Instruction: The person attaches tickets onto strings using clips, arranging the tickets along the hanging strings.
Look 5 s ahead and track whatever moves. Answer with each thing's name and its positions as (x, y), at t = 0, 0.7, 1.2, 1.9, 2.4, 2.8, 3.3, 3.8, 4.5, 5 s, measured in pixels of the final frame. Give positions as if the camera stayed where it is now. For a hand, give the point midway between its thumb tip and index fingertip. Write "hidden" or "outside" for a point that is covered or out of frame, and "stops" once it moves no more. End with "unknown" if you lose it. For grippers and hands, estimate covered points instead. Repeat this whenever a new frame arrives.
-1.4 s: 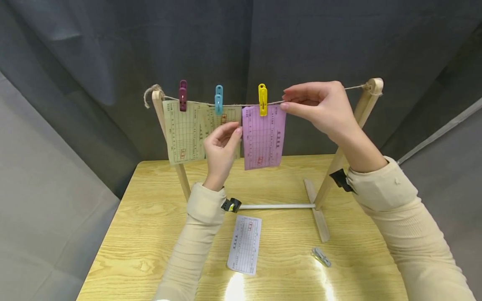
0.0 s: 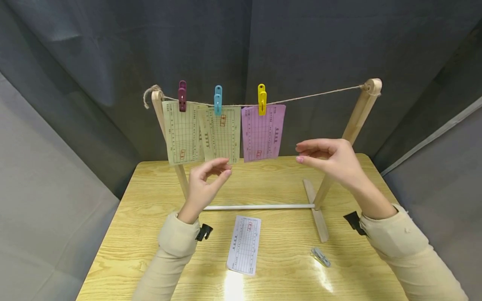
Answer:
left hand: (237, 166) (233, 185) (234, 197) (237, 205) (236, 208) (236, 209) (237, 211) (239, 212) (245, 214) (247, 215)
right hand: (303, 154) (312, 174) (315, 190) (320, 208) (322, 219) (322, 228) (323, 243) (320, 252) stops

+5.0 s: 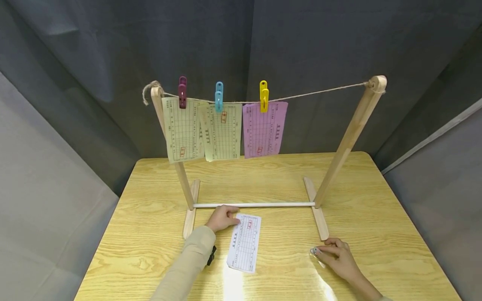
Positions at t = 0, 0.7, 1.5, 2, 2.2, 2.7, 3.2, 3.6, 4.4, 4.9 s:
white paper ticket: (245, 242) (245, 244) (245, 246) (247, 243) (247, 243) (248, 238) (252, 232) (256, 223) (257, 212) (260, 205)
gray plastic clip: (318, 253) (317, 254) (323, 251) (323, 247) (321, 247) (319, 243) (319, 235) (320, 229) (320, 215) (324, 203)
left hand: (247, 213) (246, 217) (241, 223) (243, 220) (244, 220) (246, 216) (249, 213) (253, 209) (256, 198) (258, 192)
right hand: (320, 248) (318, 252) (322, 247) (324, 246) (324, 245) (321, 239) (322, 228) (321, 220) (321, 209) (324, 200)

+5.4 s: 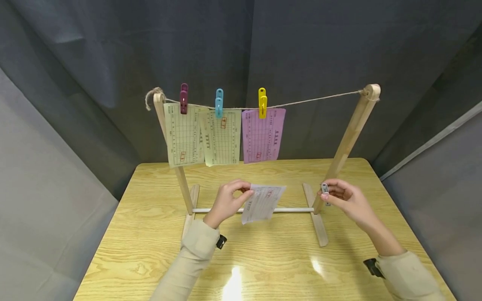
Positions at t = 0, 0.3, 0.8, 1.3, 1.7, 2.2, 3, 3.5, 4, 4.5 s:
white paper ticket: (263, 203) (267, 199) (276, 191) (282, 179) (289, 169) (298, 155) (308, 139) (310, 136) (309, 132) (307, 133)
gray plastic clip: (325, 192) (327, 185) (335, 168) (344, 150) (347, 133) (342, 116) (332, 87) (323, 84) (320, 84) (317, 89)
left hand: (260, 190) (265, 186) (272, 178) (276, 165) (282, 154) (289, 139) (298, 120) (298, 116) stops
right hand: (326, 190) (328, 183) (334, 169) (344, 152) (347, 134) (342, 119) (335, 85) (328, 81) (326, 78) (321, 81)

